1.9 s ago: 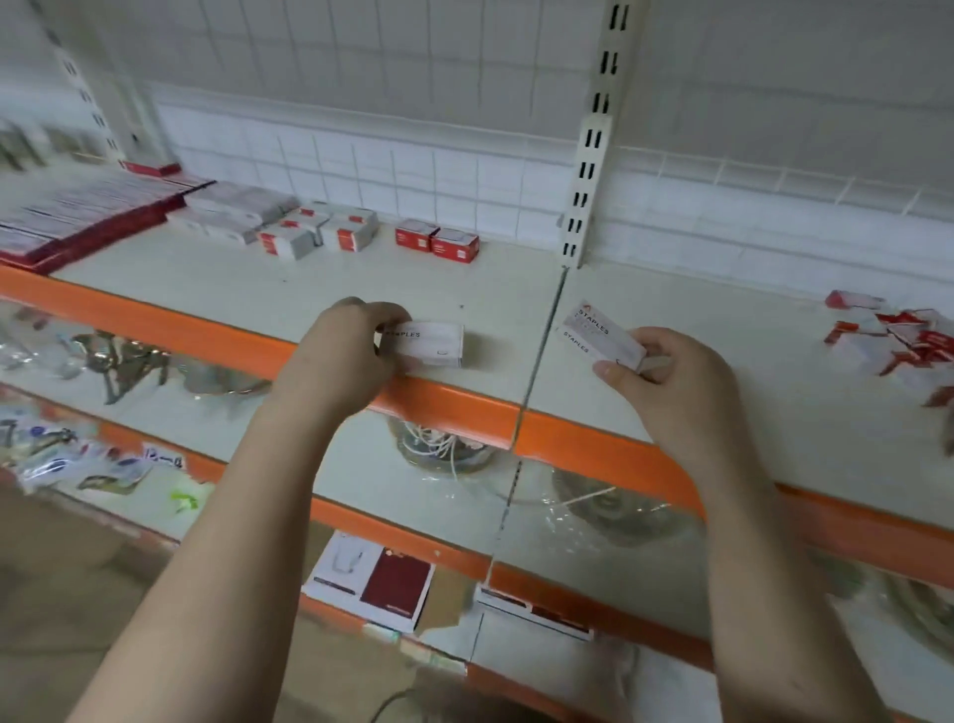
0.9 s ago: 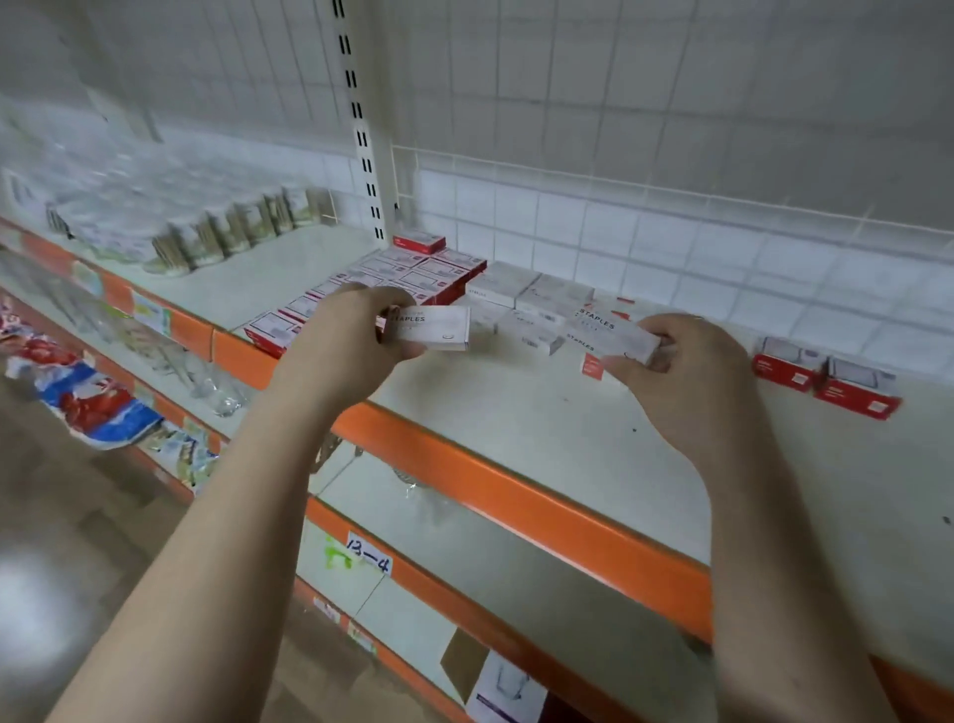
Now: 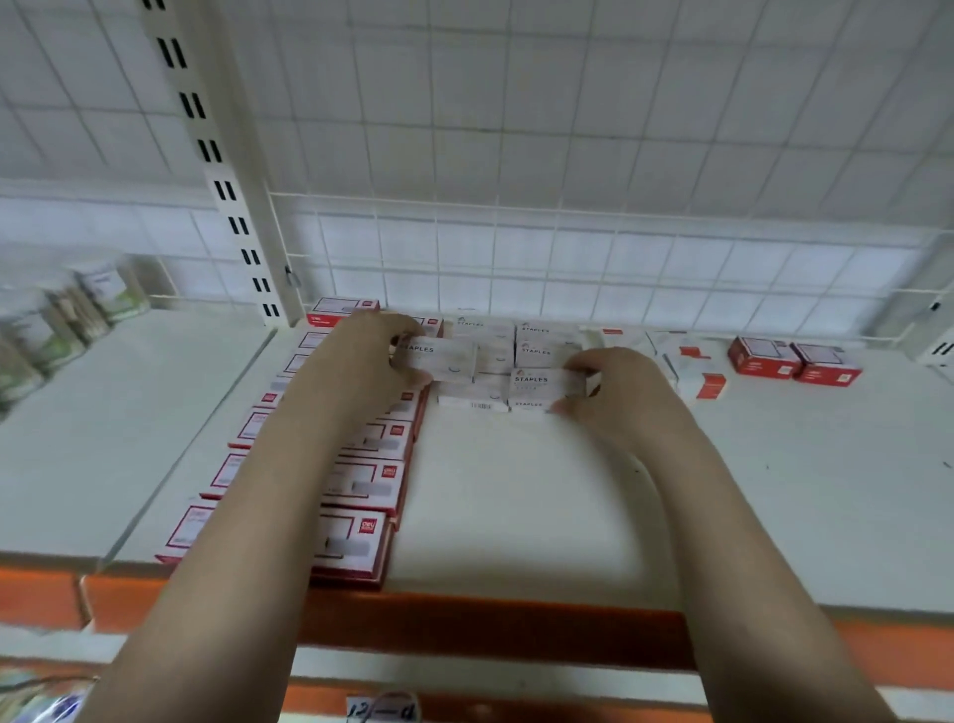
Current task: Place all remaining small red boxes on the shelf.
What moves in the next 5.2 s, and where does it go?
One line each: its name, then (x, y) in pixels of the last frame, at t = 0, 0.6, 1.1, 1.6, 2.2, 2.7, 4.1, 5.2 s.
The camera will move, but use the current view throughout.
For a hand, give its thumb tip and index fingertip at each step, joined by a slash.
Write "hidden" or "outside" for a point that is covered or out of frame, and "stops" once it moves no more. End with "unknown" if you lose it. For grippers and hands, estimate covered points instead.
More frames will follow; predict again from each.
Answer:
white staples box: (438, 359) (477, 375) stops
left hand: (423, 370)/(428, 327) (463, 378)/(461, 335) (471, 384)/(469, 321) (452, 366)/(457, 340) (523, 397)/(536, 377) (879, 483)/(876, 450) outside outside
right hand: (558, 398)/(561, 356) (564, 399)/(568, 364) (570, 391)/(573, 352) (609, 397)/(603, 381) (730, 526)/(738, 467) outside outside outside

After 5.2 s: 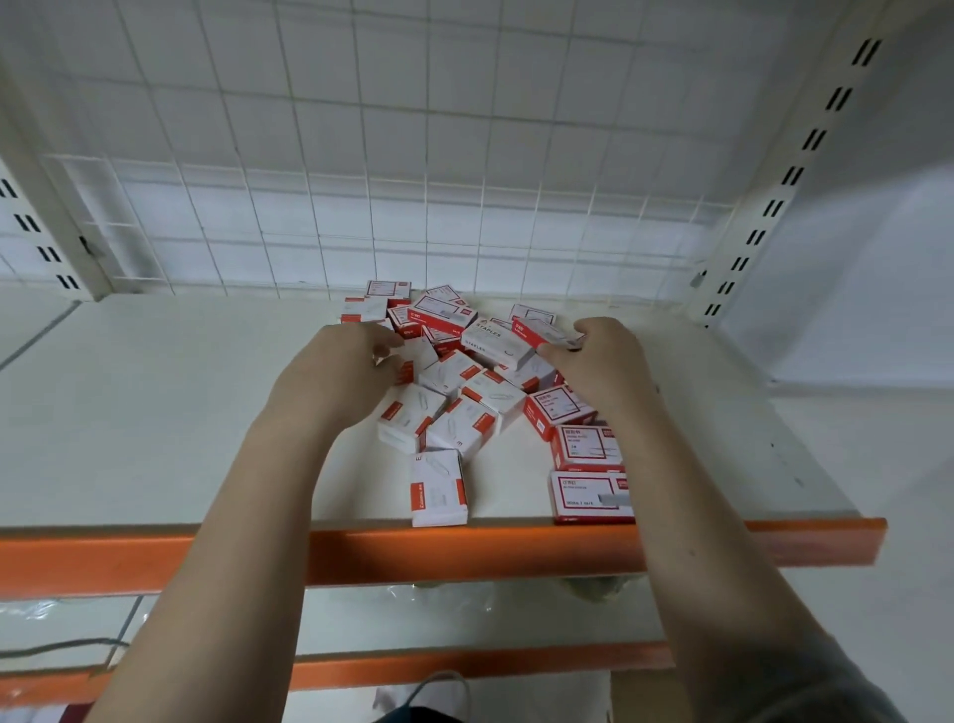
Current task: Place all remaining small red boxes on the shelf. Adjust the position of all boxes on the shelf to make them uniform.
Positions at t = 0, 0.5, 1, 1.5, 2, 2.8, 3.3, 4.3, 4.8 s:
white staples box: (496, 343) (505, 346) (433, 335) (88, 399) outside outside outside outside outside
red and white staples box: (546, 332) (602, 330) (564, 331) (290, 379) outside outside outside outside outside
left hand: (392, 349)/(402, 331) (469, 339)/(506, 308) (401, 347)/(416, 303) (79, 424)/(67, 374) outside outside outside outside outside
right hand: (547, 339)/(572, 336) (608, 346)/(619, 311) (572, 340)/(570, 317) (297, 388)/(319, 349) outside outside outside outside outside

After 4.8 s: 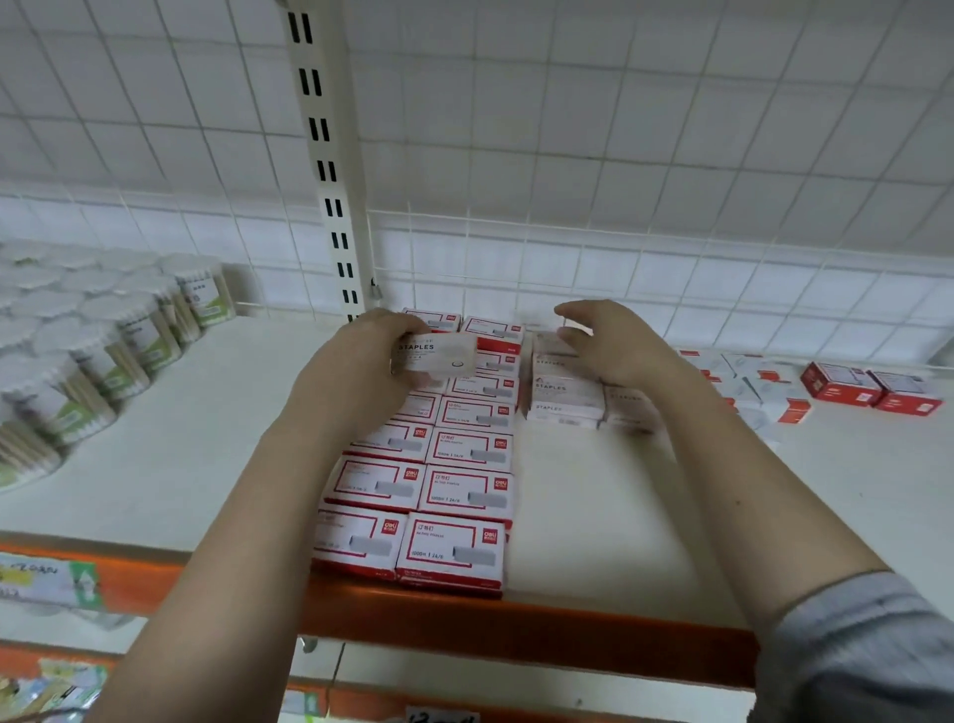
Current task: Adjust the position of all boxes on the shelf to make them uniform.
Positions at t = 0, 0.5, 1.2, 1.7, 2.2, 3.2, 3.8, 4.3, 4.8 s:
white staples box: (438, 355) (572, 405) (586, 444) (568, 434) (585, 439) stops
left hand: (424, 371)/(428, 322) (559, 416)/(566, 371) (559, 422)/(563, 392) (530, 400)/(531, 386) (594, 437)/(596, 413) outside outside outside outside
right hand: (560, 324)/(554, 300) (698, 429)/(680, 399) (646, 480)/(638, 445) (591, 451)/(587, 429) (733, 519)/(717, 487) outside outside outside outside

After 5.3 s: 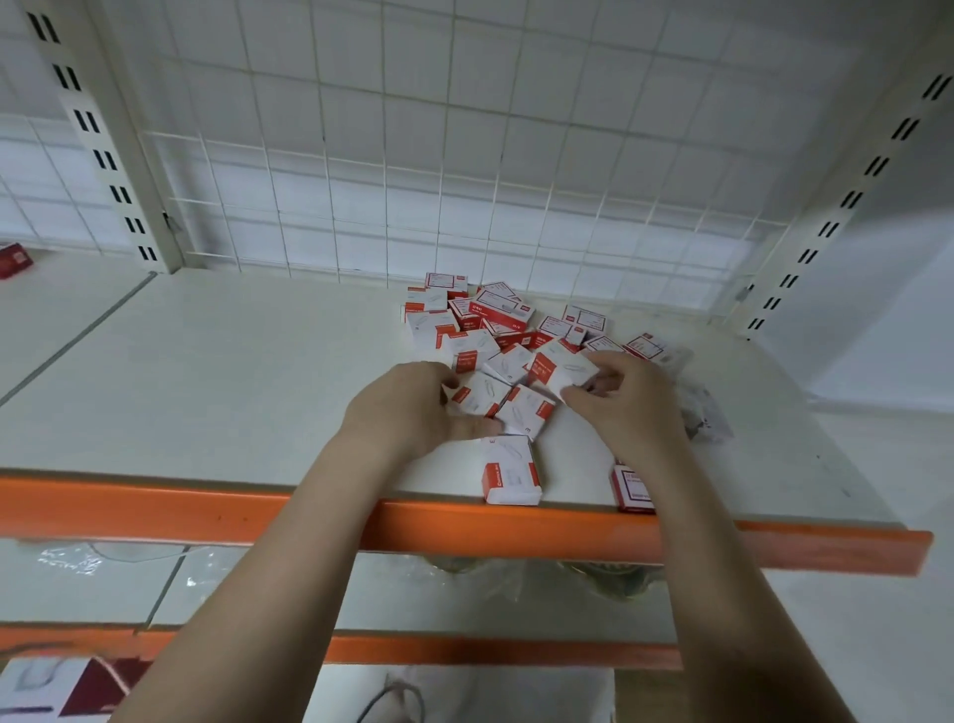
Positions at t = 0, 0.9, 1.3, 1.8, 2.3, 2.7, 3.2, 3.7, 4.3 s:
small white and orange box: (477, 397) outside outside outside outside outside outside stops
small white and orange box: (562, 368) (232, 386) outside outside outside outside outside stops
left hand: (504, 421)/(461, 379) outside outside outside outside outside outside outside outside
right hand: (563, 387)/(579, 354) (234, 419)/(234, 389) outside outside outside outside outside outside outside

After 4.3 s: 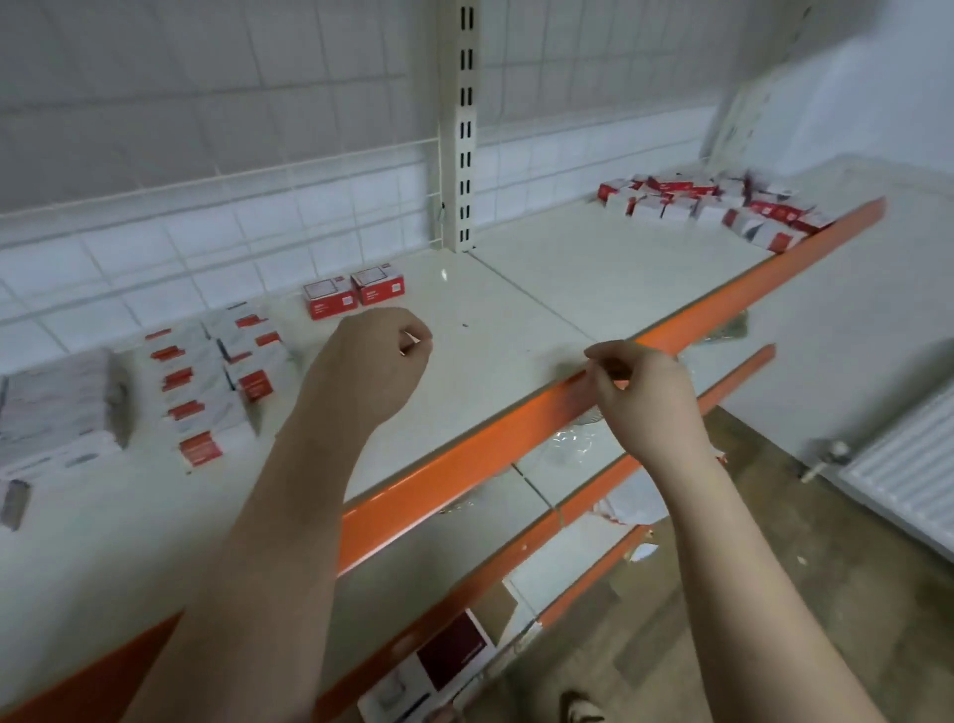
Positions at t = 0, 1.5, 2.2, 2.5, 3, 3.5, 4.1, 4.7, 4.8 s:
small white and orange box: hidden (761, 208) (756, 212) (762, 217) (723, 241) (619, 372) (358, 491) (218, 471) (225, 469)
small white and orange box: hidden (790, 221) (825, 188) (819, 186) (771, 207) (670, 294) (469, 358) (308, 384) (301, 390)
left hand: (421, 332)/(432, 329) (705, 189)/(700, 190) (775, 224)/(728, 201) (773, 233)/(736, 211) (732, 245)/(701, 247) (641, 360)/(580, 376) (398, 466)/(311, 495) (268, 453)/(177, 484) (278, 447)/(175, 484)
right hand: (600, 360)/(583, 350) (783, 231)/(772, 217) (816, 200)/(808, 177) (809, 198)/(798, 181) (768, 220)/(746, 200) (670, 305)/(649, 275) (478, 370)/(452, 334) (317, 401)/(284, 373) (310, 403)/(281, 378)

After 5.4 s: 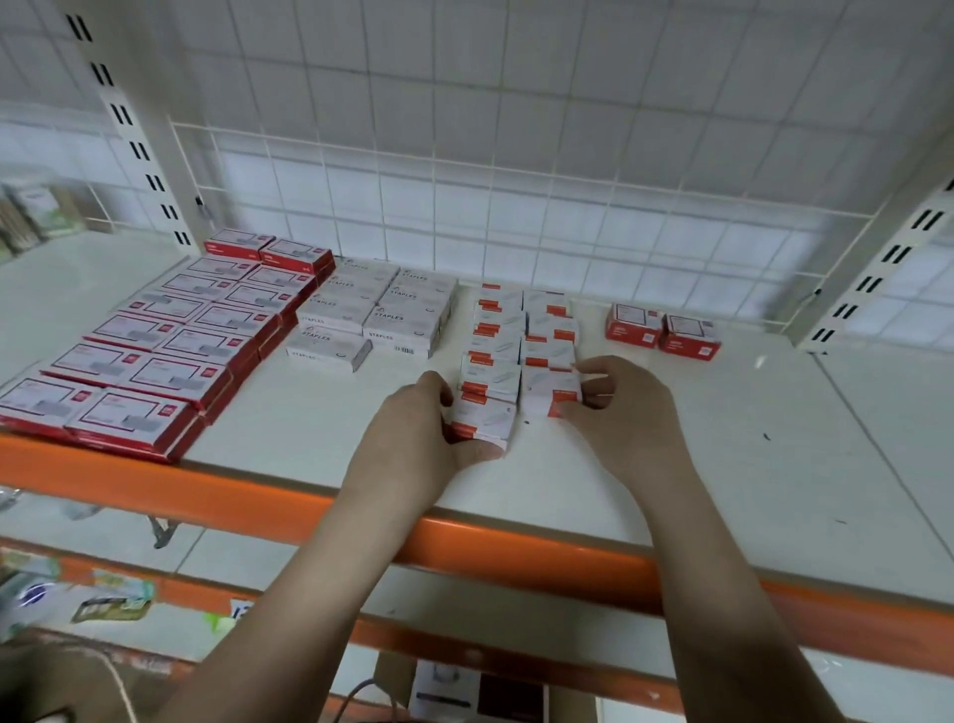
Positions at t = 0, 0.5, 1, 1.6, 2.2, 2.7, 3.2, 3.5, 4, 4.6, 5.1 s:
small white and orange box: (550, 392) (549, 392) (546, 393) (546, 393) (543, 394) (565, 426) (567, 437) (556, 419) (548, 388) stops
left hand: (506, 441)/(455, 393) (496, 421)/(455, 392) (436, 379)/(437, 384) (464, 369)/(468, 373) (425, 367)/(431, 368) (449, 367)/(449, 371) (452, 372)/(454, 375) (446, 378)/(448, 380) (444, 376)/(444, 380) (462, 369)/(460, 376) (461, 368)/(461, 375)
right hand: (556, 393)/(566, 368) (576, 399)/(583, 375) (585, 414)/(590, 392) (642, 485)/(638, 458) (538, 405)/(539, 358) (544, 444)/(567, 394) (574, 474)/(550, 389) (546, 437)/(584, 402) (566, 401)/(571, 359) (555, 403)/(571, 368) (552, 413)/(575, 374)

